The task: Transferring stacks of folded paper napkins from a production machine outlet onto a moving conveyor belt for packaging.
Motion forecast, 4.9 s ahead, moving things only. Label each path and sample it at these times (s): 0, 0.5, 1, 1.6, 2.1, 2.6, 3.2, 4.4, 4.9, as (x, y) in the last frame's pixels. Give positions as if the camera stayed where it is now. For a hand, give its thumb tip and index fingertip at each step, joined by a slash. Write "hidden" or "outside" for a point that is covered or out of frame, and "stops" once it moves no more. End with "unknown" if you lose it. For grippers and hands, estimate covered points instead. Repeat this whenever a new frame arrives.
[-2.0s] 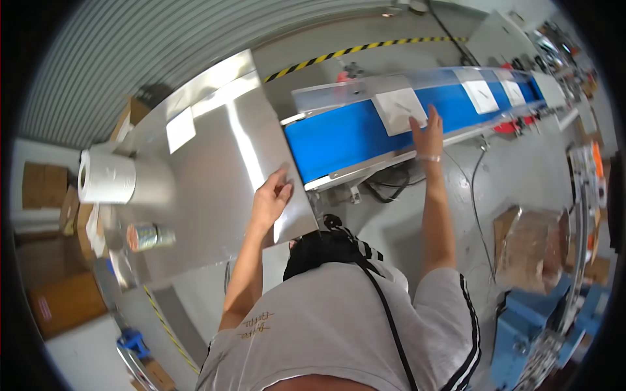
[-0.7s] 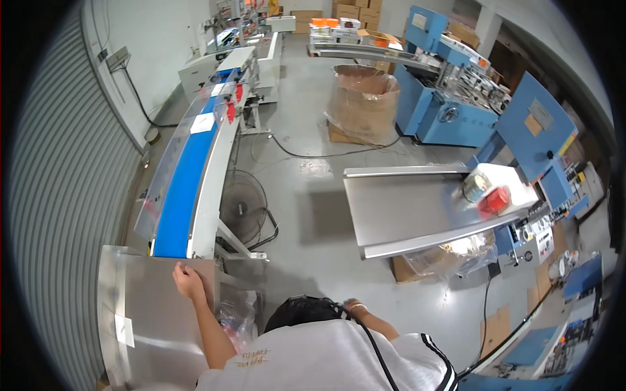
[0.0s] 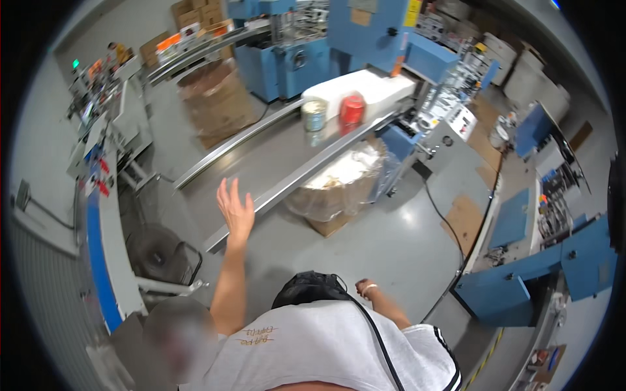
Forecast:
left hand: (248, 197)/(235, 181) (252, 187)/(244, 183) (253, 196)/(248, 198) (307, 162)/(305, 164) (270, 163)/(270, 164) (244, 174)/(247, 179) (256, 172)/(258, 179) (307, 159)/(302, 163) (313, 159)/(307, 161)
right hand: (355, 283)/(355, 287) (368, 329)/(369, 328) (369, 262)/(367, 266) (338, 154)/(337, 146) (326, 151)/(330, 152) (320, 151)/(324, 153) (318, 151)/(320, 154) (326, 134)/(330, 138) (326, 135)/(333, 141)

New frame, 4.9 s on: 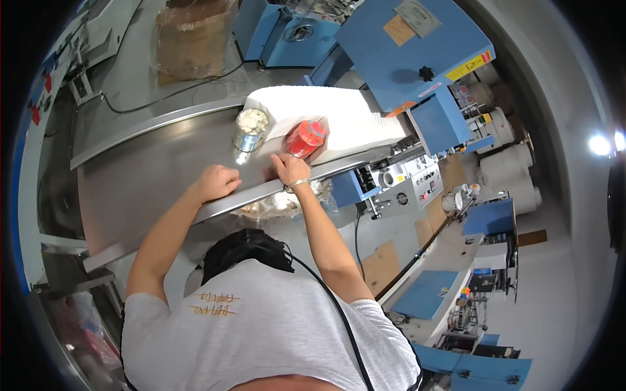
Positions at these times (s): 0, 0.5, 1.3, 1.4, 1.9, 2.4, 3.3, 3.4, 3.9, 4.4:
red can: (305, 139) (305, 139) (305, 139) (305, 139) (305, 139) (305, 139) (298, 148) stops
left hand: (240, 183)/(233, 182) (238, 171)/(234, 170) (237, 191)/(234, 185) (238, 192)/(234, 187) (246, 188)/(243, 182) stops
right hand: (272, 156)/(278, 164) (278, 155)/(286, 161) (274, 159)/(277, 164) (274, 160)/(278, 164) (286, 155)/(291, 152) (313, 149)/(327, 150) (298, 155)/(320, 137) (299, 156)/(321, 138) (307, 161)/(330, 142) (315, 158)/(326, 150)

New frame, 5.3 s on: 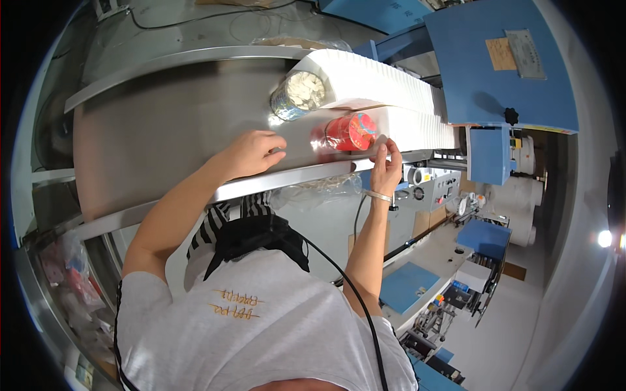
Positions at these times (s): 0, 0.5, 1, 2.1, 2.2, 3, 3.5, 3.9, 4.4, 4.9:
clear jar of white pieces with blue label: (297, 96) (306, 97) (303, 96) (290, 97) (290, 97) (286, 93) (287, 82) (288, 82) (276, 81) (276, 81)
left hand: (283, 157)/(282, 150) (318, 89)/(322, 75) (304, 117)/(320, 75) (283, 107)/(326, 83) (283, 107)/(326, 83) (285, 104)/(320, 79) (290, 94)/(311, 69) (293, 96)/(313, 72) (329, 160)/(346, 143) (347, 164)/(356, 135)
right hand: (384, 145)/(389, 141) (378, 149)/(385, 145) (341, 124)/(350, 123) (342, 102)/(352, 102) (344, 103)/(353, 103) (329, 99)/(346, 97) (327, 98)/(343, 96) (339, 118)/(354, 112) (386, 143)/(398, 137) (387, 144)/(404, 141)

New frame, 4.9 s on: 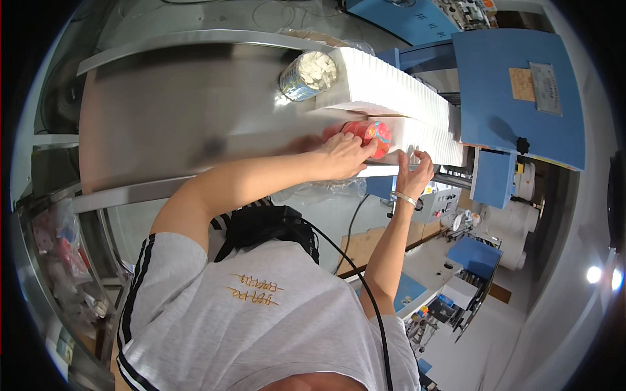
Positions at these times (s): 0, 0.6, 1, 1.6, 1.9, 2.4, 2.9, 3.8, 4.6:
red can: (369, 138) (365, 132) (363, 139) (365, 136) (363, 136) (366, 137) (366, 136) (365, 134) (358, 126)
left hand: (360, 167)/(373, 140) (367, 148)/(376, 134) (365, 158)/(378, 144) (358, 156)/(372, 138) (357, 155)/(370, 137) (359, 156)/(373, 136) (364, 153)/(377, 135) (358, 155)/(374, 131) (343, 141)/(361, 114)
right hand: (400, 153)/(417, 153) (398, 153)/(415, 153) (390, 150)/(410, 147) (385, 154)/(412, 152) (386, 152)/(395, 141) (389, 146)/(396, 130) (393, 148)/(400, 129) (376, 164)/(386, 168) (365, 153)/(363, 158)

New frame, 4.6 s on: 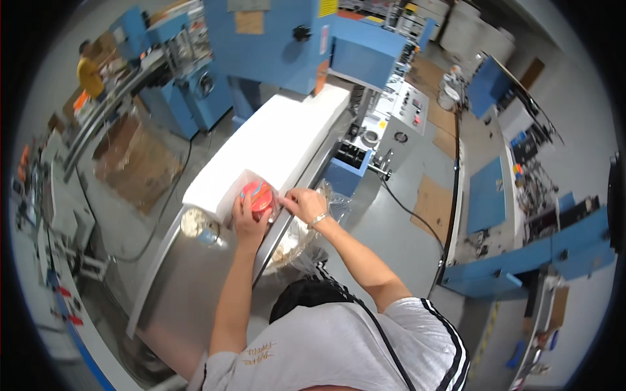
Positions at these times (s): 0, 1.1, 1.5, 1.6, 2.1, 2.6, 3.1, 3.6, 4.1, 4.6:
left hand: (270, 212)/(250, 191) (241, 228)/(238, 236) (236, 226)/(233, 234) (234, 227)/(231, 234) (234, 227)/(231, 233) (233, 227)/(230, 234) (239, 229)/(236, 234) (246, 230)/(244, 234) (257, 233)/(254, 233) (265, 242)/(265, 235)
right hand: (283, 200)/(292, 200) (370, 301)/(373, 303) (362, 273)/(362, 272) (363, 273)/(364, 273) (377, 288)/(377, 290) (377, 285)/(377, 285) (371, 288)/(371, 287) (364, 290)/(364, 289) (357, 288)/(358, 290) (341, 290)/(343, 292)

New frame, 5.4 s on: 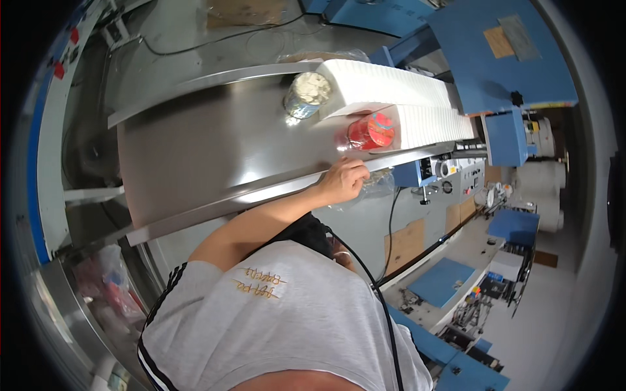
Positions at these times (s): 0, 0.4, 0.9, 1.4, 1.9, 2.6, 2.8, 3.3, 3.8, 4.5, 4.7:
clear jar of white pieces with blue label: (307, 95) (307, 95) (314, 93) (310, 92) (309, 90) (302, 97) (295, 117) (281, 154) stops
stack of folded white napkins: (343, 87) (343, 87) (343, 87) (343, 87) (343, 87) (341, 86) (338, 88) (331, 86) (326, 91) (330, 89) (332, 88)
left hand: (358, 176)/(365, 178) (343, 173)/(351, 171) (324, 110)/(324, 82) (314, 107)/(316, 81) (311, 106)/(315, 77) (298, 109)/(308, 71) (300, 133)/(306, 99) (322, 123)/(322, 120) (293, 106)/(298, 94) (311, 103)/(319, 81) (311, 99)/(317, 82)
right hand: (325, 240)/(323, 239) (375, 197)/(373, 199) (402, 144)/(415, 143) (407, 143)/(419, 143) (343, 121)/(341, 94) (354, 115)/(350, 91) (355, 115)/(351, 92) (344, 115)/(344, 92) unknown

